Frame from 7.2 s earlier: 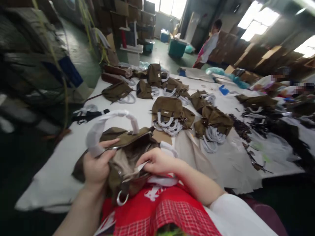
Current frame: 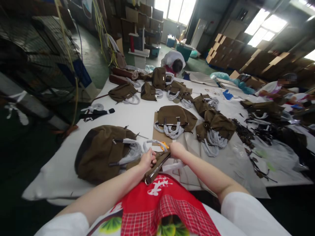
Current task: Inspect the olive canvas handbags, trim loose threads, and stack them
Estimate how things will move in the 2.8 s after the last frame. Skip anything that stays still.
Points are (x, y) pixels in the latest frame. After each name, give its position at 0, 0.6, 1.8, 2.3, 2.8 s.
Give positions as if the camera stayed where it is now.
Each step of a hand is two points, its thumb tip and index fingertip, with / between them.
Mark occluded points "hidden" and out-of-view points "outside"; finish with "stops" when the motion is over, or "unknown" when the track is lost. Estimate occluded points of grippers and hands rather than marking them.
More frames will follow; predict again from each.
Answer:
orange air blow gun: (164, 145) (164, 145) (170, 143) (170, 155) (174, 154)
olive canvas handbag: (157, 167) (152, 165) hidden hidden (47, 155)
left hand: (152, 145)/(154, 154) (157, 150)/(152, 151) unknown
right hand: (168, 153)/(169, 151) (164, 160)/(163, 160) (169, 147)/(167, 150) (172, 150)/(178, 160) (171, 157)/(172, 168)

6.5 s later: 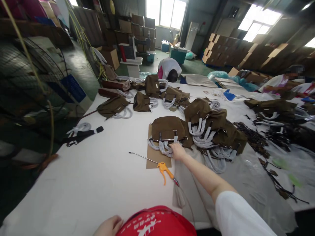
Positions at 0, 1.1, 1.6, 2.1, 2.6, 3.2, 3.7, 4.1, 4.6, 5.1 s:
olive canvas handbag: (167, 129) (143, 152) outside (123, 223) (135, 198) (129, 214) (118, 219) (123, 206) (118, 219) (108, 212)
right hand: (172, 153)/(171, 145) (143, 177)/(142, 176) outside outside outside (150, 213)/(142, 207) outside outside outside (120, 210)/(122, 207)

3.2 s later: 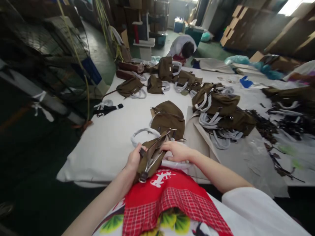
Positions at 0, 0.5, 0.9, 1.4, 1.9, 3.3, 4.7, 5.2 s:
orange air blow gun: (176, 145) (176, 145) hidden hidden hidden hidden (169, 155) (174, 155)
olive canvas handbag: (152, 157) (145, 155) (148, 149) (142, 156) (135, 153) hidden (66, 168) (74, 153)
left hand: (145, 140)/(145, 152) (131, 143)/(129, 146) (131, 141)/(131, 141) (136, 146)/(135, 149) (127, 144)/(126, 147) unknown
right hand: (168, 155)/(162, 152) (150, 180)/(152, 180) (143, 164)/(136, 158) (145, 154)/(148, 161) (151, 144)/(151, 144) (170, 129)/(172, 129) (167, 153)/(174, 159) (175, 156)/(183, 159)

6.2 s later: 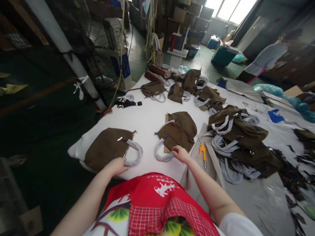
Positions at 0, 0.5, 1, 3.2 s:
olive canvas handbag: (108, 148) (128, 130) stops
olive canvas handbag: (176, 134) (185, 130) (178, 177) (171, 165)
right hand: (174, 152)/(173, 149) (173, 149)/(175, 146) (194, 163)/(188, 153) (173, 168)/(170, 159)

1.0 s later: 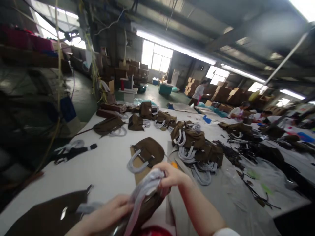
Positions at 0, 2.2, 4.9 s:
orange air blow gun: (174, 165) (174, 165) (173, 171)
olive canvas handbag: (140, 210) (142, 202) hidden
left hand: (138, 204)/(135, 211) (130, 190)/(126, 206) unknown
right hand: (159, 185)/(152, 178) (148, 206)/(142, 197) (170, 172)/(171, 184)

